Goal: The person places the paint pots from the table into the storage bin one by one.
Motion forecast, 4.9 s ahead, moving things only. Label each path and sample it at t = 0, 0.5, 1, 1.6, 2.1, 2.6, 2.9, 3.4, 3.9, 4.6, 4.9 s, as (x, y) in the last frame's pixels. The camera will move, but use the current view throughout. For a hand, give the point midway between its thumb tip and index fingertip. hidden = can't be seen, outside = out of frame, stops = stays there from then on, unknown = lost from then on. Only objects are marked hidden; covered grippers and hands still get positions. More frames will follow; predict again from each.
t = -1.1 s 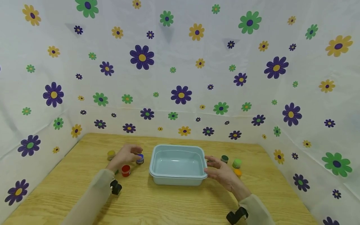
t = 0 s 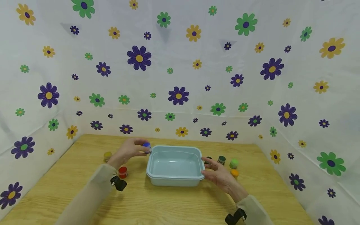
blue paint pot: (147, 147) (162, 147) (174, 153) (186, 160) (187, 160) (188, 163) stops
left hand: (152, 145) (166, 145) (178, 152) (189, 159) (189, 160) (190, 162) (189, 161) (189, 158) (187, 155) (160, 146) (147, 148)

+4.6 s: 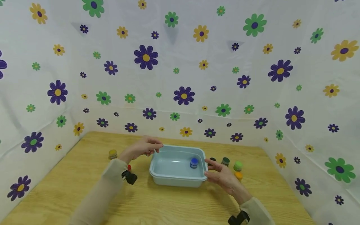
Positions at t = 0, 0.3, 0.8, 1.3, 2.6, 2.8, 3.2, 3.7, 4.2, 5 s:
red paint pot: (129, 167) (129, 167) (129, 167) (129, 167) (143, 151) (148, 148) (156, 145) (171, 148) (182, 159) (190, 169)
left hand: (164, 146) (151, 147) (134, 160) (134, 166) (148, 149) (152, 147) (160, 143) (174, 145) (186, 157) (191, 169)

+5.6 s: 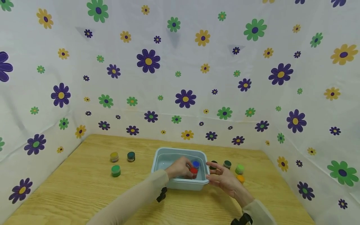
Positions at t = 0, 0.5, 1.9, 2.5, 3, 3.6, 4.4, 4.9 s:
left hand: (194, 171) (194, 171) (186, 157) (167, 148) (154, 145) (140, 147) (139, 156) (140, 158)

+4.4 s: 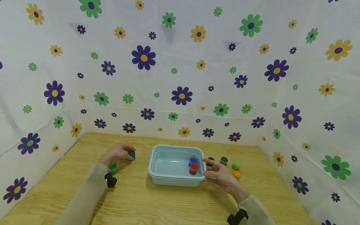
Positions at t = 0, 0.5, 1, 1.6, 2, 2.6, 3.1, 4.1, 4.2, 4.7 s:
dark teal paint pot: (131, 155) (133, 155) (137, 151) (144, 145) (150, 144) (163, 148) (172, 153) (184, 162) stops
left hand: (136, 154) (137, 156) (142, 150) (148, 143) (153, 142) (167, 147) (175, 151) (187, 161) (186, 163) (185, 164)

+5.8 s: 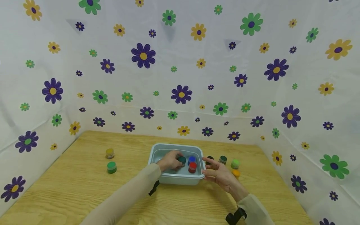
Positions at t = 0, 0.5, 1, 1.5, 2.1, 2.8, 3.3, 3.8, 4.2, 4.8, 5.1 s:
bright green paint pot: (111, 167) (111, 167) (111, 167) (111, 167) (111, 167) (111, 167) (111, 167) (111, 167) (112, 167) (114, 166) (118, 163)
left hand: (183, 160) (183, 159) (183, 157) (181, 150) (167, 145) (146, 147) (130, 150) (123, 158) (119, 164) (121, 165) (125, 161)

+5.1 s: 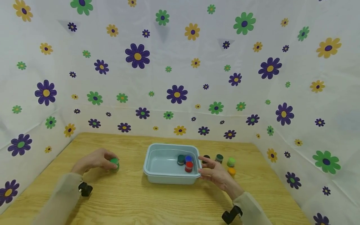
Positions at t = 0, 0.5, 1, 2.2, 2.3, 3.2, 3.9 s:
bright green paint pot: (114, 164) (123, 160) (133, 155) (150, 149) (153, 149) (171, 159) (178, 166)
left hand: (121, 162) (131, 156) (140, 153) (157, 148) (159, 149) (175, 158) (181, 166)

